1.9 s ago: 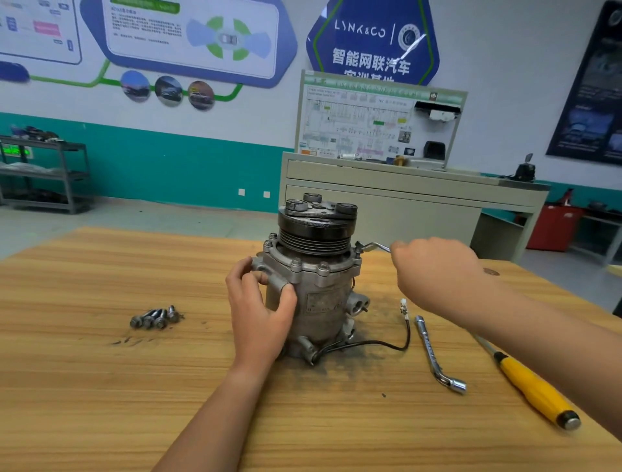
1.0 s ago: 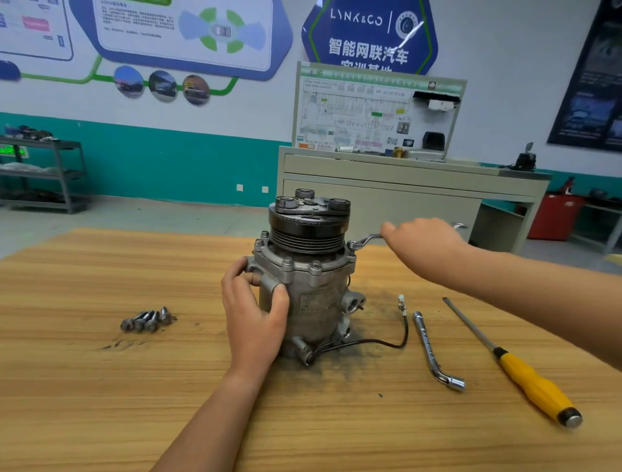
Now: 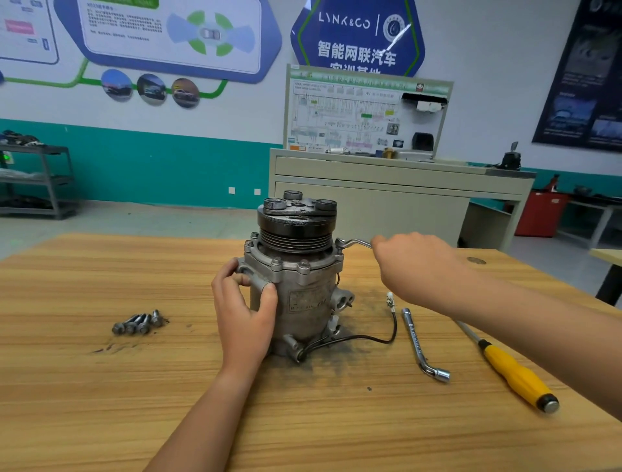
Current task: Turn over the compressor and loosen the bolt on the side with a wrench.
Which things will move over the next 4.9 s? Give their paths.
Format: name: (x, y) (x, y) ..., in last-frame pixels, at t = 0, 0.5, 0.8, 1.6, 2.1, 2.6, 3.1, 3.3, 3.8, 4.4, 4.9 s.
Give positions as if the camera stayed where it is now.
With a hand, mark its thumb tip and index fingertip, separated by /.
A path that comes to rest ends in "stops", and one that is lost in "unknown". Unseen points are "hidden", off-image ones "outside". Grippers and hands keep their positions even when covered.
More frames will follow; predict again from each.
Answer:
silver offset ring wrench: (398, 251) (406, 246) (401, 242) (400, 240) (407, 232) (402, 230) (404, 242) (408, 241) (404, 251) (359, 224) (398, 243)
left hand: (268, 284)/(258, 283) (268, 285)/(256, 284) (269, 284)/(257, 282) (268, 283)/(256, 283) (268, 284)/(259, 283) (270, 281)/(262, 276) (261, 280)/(249, 263) (258, 283)/(246, 261) (256, 279)/(250, 255) stops
right hand: (394, 250)/(382, 251) (376, 247)/(379, 250) (375, 246)/(378, 250) (381, 243)/(375, 244) (390, 230)/(379, 235) (380, 230)/(378, 236) (362, 246)/(373, 246) (367, 243)/(375, 237) (371, 249)/(363, 233) (375, 239)/(358, 233) (387, 240)/(377, 230)

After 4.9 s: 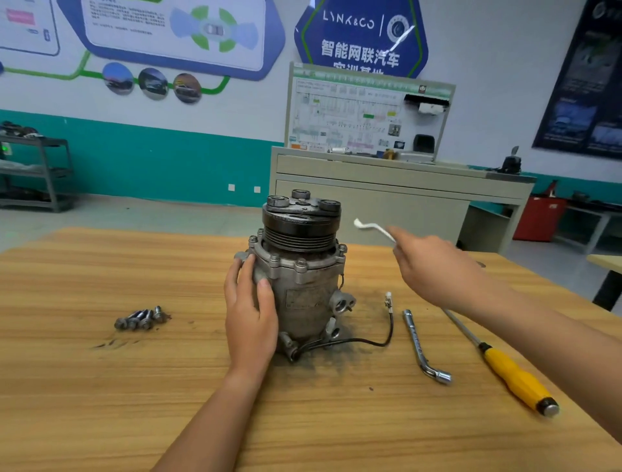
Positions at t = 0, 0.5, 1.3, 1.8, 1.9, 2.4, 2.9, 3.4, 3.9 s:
silver offset ring wrench: (403, 244) (402, 255) (398, 245) (407, 240) (409, 242) (411, 238) (402, 254) (383, 230) (379, 189)
right hand: (392, 242)/(382, 231) (389, 256)/(368, 244) (375, 254)/(368, 252) (376, 242)/(373, 242) (379, 240)/(372, 239) (383, 236)/(367, 227) (381, 254)/(371, 261) (381, 234)/(366, 227) (371, 194)/(373, 190)

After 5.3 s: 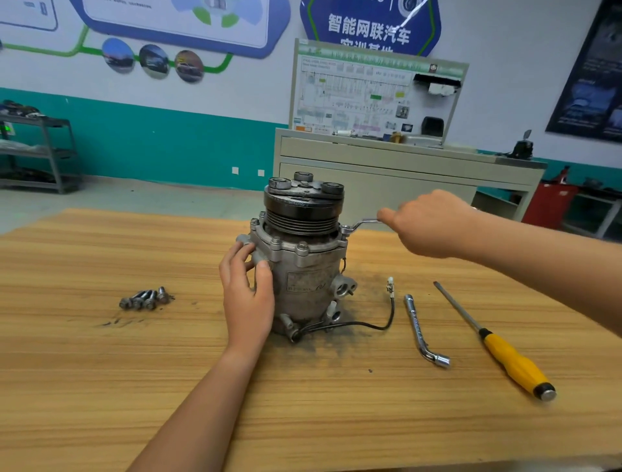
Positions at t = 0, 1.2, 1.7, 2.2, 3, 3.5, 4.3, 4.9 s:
silver offset ring wrench: (408, 217) (415, 241) (413, 225) (381, 210) (402, 240) (402, 221) (420, 219) (406, 237)
left hand: (258, 260)/(254, 242) (260, 258)/(254, 241) (259, 259)/(255, 242) (258, 258)/(254, 240) (265, 265)/(254, 243) (264, 264)/(253, 244) (272, 264)/(253, 239) (271, 263)/(254, 238)
right hand: (396, 215)/(377, 211) (398, 243)/(377, 225) (402, 223)/(389, 221) (377, 207)/(374, 206) (394, 241)/(386, 246) (401, 223)/(395, 228) (417, 219)/(413, 221) (392, 236)/(384, 242)

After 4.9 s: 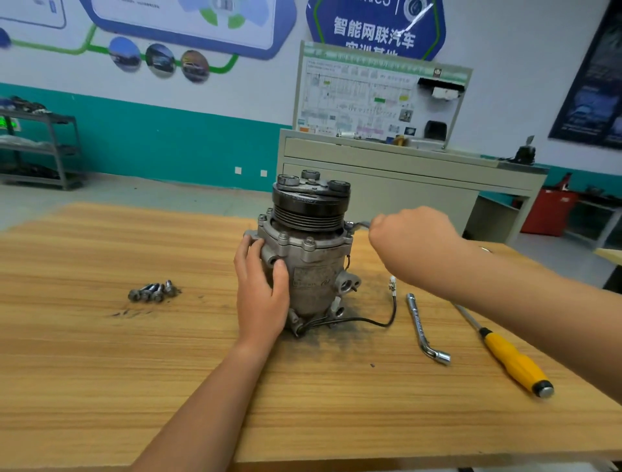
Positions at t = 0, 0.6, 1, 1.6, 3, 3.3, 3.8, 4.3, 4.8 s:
silver offset ring wrench: (410, 236) (367, 210) (402, 196) (408, 239) (416, 219) (408, 228) (406, 218) (393, 201) (408, 242)
right hand: (396, 235)/(388, 240) (377, 209)/(366, 211) (394, 202)/(392, 191) (403, 236)/(391, 235) (393, 220)/(399, 225) (393, 229)/(395, 241) (403, 216)/(394, 217) (383, 200)/(384, 198) (403, 240)/(390, 239)

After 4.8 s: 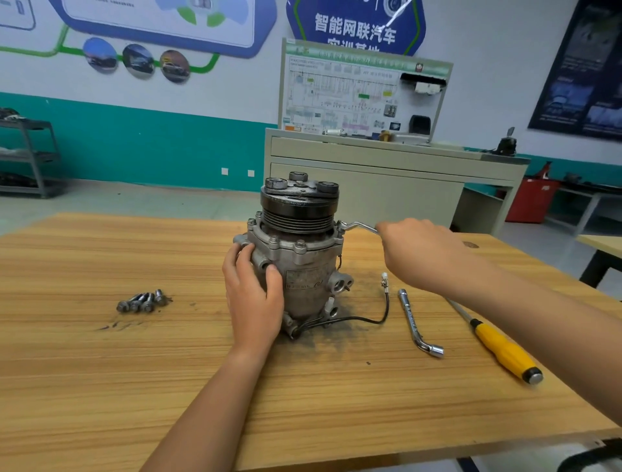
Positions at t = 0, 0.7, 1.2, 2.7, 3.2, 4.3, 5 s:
silver offset ring wrench: (398, 239) (385, 212) (384, 179) (363, 210) (406, 213) (413, 234) (384, 272)
small hex bolt: (340, 229) (339, 228) (341, 230) (342, 230) (341, 230) (343, 229) (248, 245)
left hand: (270, 264)/(251, 242) (268, 263)/(251, 241) (269, 265)/(251, 244) (268, 263)/(254, 244) (266, 264)/(253, 244) (266, 266)/(251, 246) (348, 238)/(362, 229)
right hand: (394, 239)/(381, 237) (384, 211)/(368, 207) (372, 186)/(372, 185) (374, 210)/(361, 207) (410, 213)/(398, 206) (410, 238)/(378, 209) (364, 242)/(360, 256)

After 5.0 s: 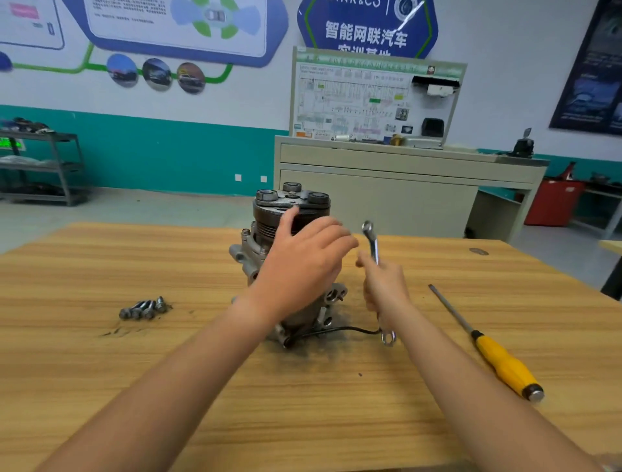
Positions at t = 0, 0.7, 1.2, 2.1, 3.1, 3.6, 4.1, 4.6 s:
silver offset ring wrench: (379, 282) (361, 306) (360, 310) (390, 329) (349, 254) (361, 259) (387, 283) (401, 271)
small hex bolt: (239, 256) (129, 275) (117, 324) stops
left hand: (337, 249)/(351, 239) (131, 282)/(134, 271) (124, 325)/(123, 318) (265, 275)/(240, 233) (291, 281)/(233, 245) (290, 281)/(243, 239) (300, 285)/(238, 247) (267, 282)/(244, 252)
right hand: (358, 251)/(355, 266) (339, 275)/(340, 291) (339, 277)/(337, 292) (380, 316)/(365, 309) (327, 236)/(325, 241) (337, 240)/(333, 246) (369, 271)/(354, 243) (385, 270)/(367, 248)

